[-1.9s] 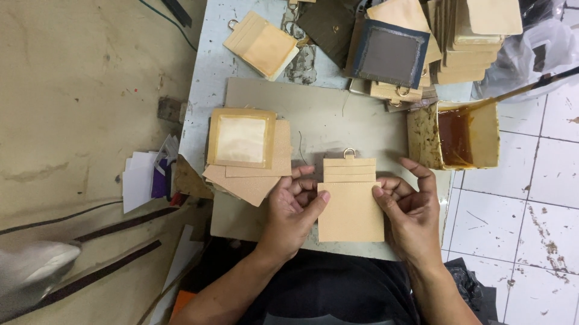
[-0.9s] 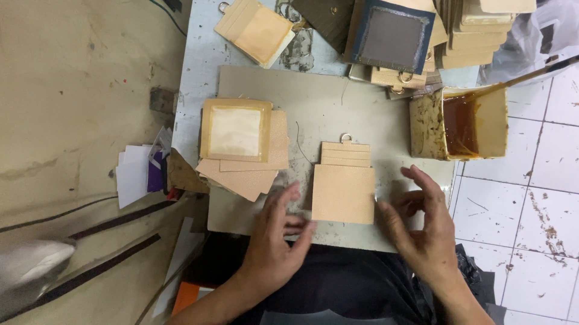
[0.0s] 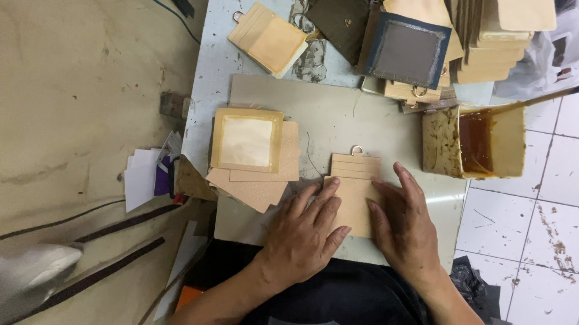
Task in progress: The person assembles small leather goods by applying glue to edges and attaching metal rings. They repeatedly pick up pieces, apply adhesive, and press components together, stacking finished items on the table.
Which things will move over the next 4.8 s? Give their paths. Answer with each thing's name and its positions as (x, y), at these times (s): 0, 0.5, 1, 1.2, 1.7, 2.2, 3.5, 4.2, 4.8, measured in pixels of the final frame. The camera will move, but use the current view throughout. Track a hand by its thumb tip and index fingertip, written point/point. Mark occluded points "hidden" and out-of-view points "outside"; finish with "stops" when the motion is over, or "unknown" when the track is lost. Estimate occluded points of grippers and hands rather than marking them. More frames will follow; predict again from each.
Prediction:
tan leather card holder with metal ring and wide front panel: (353, 195) (353, 195) (353, 195) (353, 195) (350, 195) (351, 197) (344, 198) (304, 53) (330, 48)
left hand: (348, 229)/(338, 200) (350, 223)/(339, 199) (348, 221)/(341, 194) (351, 222)/(342, 191) (311, 223)/(305, 209) (337, 233)/(343, 206) (317, 176)/(306, 140) (286, 36)/(277, 14) (312, 28)/(297, 16)
right hand: (374, 207)/(401, 173) (390, 205)/(417, 169) (389, 205)/(406, 174) (383, 203)/(400, 172) (351, 234)/(364, 209) (377, 237)/(372, 214) (361, 275)/(358, 274) (383, 214)/(390, 191) (381, 211)/(388, 190)

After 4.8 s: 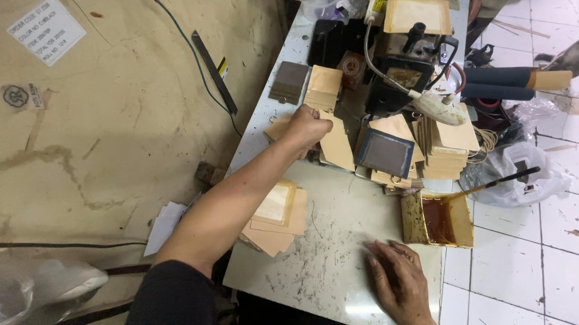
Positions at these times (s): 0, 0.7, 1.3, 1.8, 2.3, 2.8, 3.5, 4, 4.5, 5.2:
tan leather card holder with metal ring and wide front panel: (336, 141) (351, 231) (358, 228) (363, 226) (365, 225) (364, 224) (363, 227) (362, 230) (366, 232) (340, 244)
left hand: (325, 128)/(316, 120) (347, 217)/(335, 209) (354, 255)/(344, 222) (360, 254)/(344, 215) (346, 252)/(346, 222) (340, 244)/(343, 218) (336, 246)/(334, 224) (339, 250)/(335, 230) (333, 247)/(331, 223) (339, 231)/(341, 217)
right hand: (371, 263)/(376, 244) (354, 273)/(371, 250) (366, 258)/(393, 232) (371, 250)/(399, 226) (374, 246)/(400, 223) (372, 241)/(402, 218) (374, 239)/(399, 218) (373, 238)/(397, 212) (372, 240)/(399, 215) (346, 272)/(345, 256)

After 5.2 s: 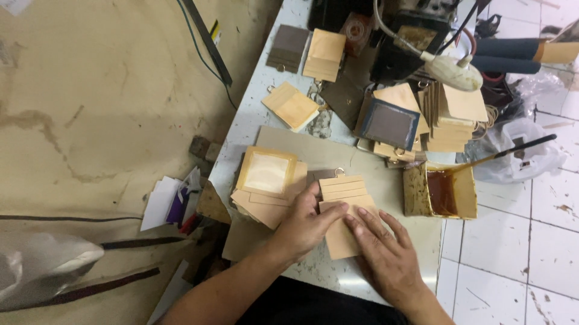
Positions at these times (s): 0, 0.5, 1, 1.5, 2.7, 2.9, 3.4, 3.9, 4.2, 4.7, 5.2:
tan leather card holder with metal ring and wide front panel: (348, 217) (343, 129) (328, 130) stops
tan leather card holder with metal ring: (290, 106) (290, 106) (293, 107) (276, 77) (347, 246) stops
square tan leather panel with glued edges: (267, 172) (267, 172) (267, 172) (267, 172) (267, 172) (267, 172) (265, 178) (348, 276) (355, 289) (348, 272) (347, 259)
left hand: (348, 204)/(349, 189) (341, 120)/(321, 94) (281, 99)/(265, 101) (263, 62)/(257, 67) (224, 168)/(225, 163) (251, 196)/(251, 174) (260, 197)/(265, 192) (342, 279)/(351, 271) (344, 289)/(355, 268) (324, 258)/(324, 266) (324, 244)/(316, 258)
right hand: (354, 245)/(356, 228) (359, 249)/(375, 220) (358, 247)/(371, 219) (362, 251)/(375, 222) (471, 259)/(506, 255) (381, 269)/(399, 243) (400, 261)/(423, 242) (377, 309)/(427, 282) (373, 310)/(417, 286) (374, 264)/(399, 236) (373, 256)/(396, 228)

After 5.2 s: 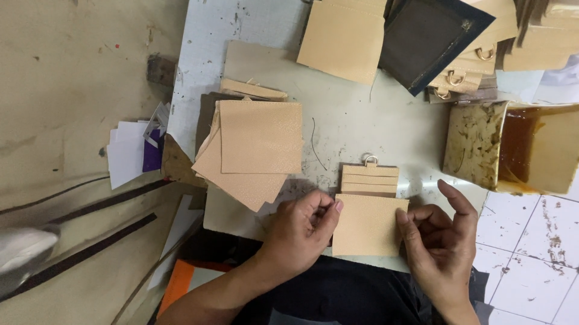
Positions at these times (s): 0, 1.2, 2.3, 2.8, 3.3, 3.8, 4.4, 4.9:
left hand: (341, 208)/(330, 224) (341, 206)/(333, 221) (342, 206)/(333, 220) (341, 205)/(331, 218) (341, 203)/(333, 218) (339, 203)/(330, 217) (339, 203)/(323, 206) (343, 199)/(344, 175)
right hand: (404, 219)/(441, 185) (401, 217)/(442, 186) (400, 213)/(440, 178) (398, 212)/(439, 178) (397, 213)/(439, 176) (399, 216)/(453, 194) (407, 219)/(459, 193) (394, 215)/(440, 173)

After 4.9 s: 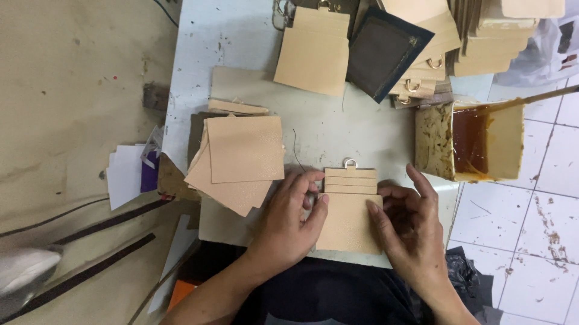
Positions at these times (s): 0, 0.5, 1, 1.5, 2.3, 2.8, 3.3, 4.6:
tan leather card holder with metal ring: (350, 192) (358, 197) (357, 196) (357, 205) (354, 201) (363, 192) stops
square tan leather panel with glued edges: (349, 223) (353, 225) (354, 226) (359, 230) (355, 232) (357, 226) (356, 225) (361, 228)
left hand: (326, 199)/(325, 177) (329, 209)/(327, 182) (329, 204)/(326, 183) (328, 206)/(327, 191) (323, 208)/(318, 192) (331, 201)/(326, 184) stops
right hand: (373, 210)/(409, 167) (383, 212)/(410, 171) (386, 211)/(410, 168) (396, 223)/(429, 176) (392, 217)/(422, 169) (397, 203)/(424, 163) (395, 201)/(425, 161) (403, 203)/(431, 164)

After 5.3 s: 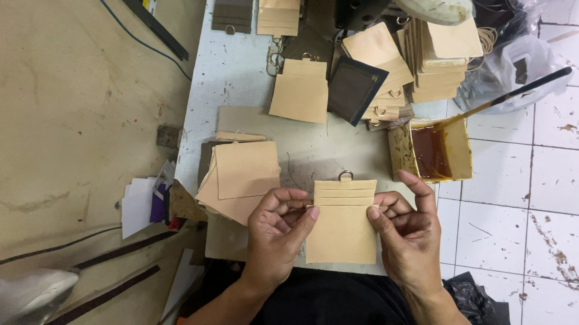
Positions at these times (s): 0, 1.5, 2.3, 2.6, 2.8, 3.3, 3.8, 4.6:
tan leather card holder with metal ring: (344, 204) (337, 199) (338, 198) (338, 198) (337, 198) (333, 193) (330, 193) (327, 215)
square tan leather panel with glued edges: (342, 235) (337, 228) (337, 226) (337, 226) (336, 226) (335, 219) (334, 219) (339, 235)
left hand: (317, 212)/(307, 198) (313, 206)/(304, 194) (313, 205)/(304, 193) (312, 204)/(304, 193) (311, 203)/(304, 193) (316, 214)/(298, 183) (332, 260)/(318, 201) (324, 243)/(337, 236)
right hand: (373, 212)/(400, 173) (362, 207)/(388, 176) (363, 207)/(387, 174) (363, 207)/(386, 176) (362, 206)/(386, 176) (351, 211)/(380, 173) (345, 254)/(362, 214) (363, 249)/(360, 235)

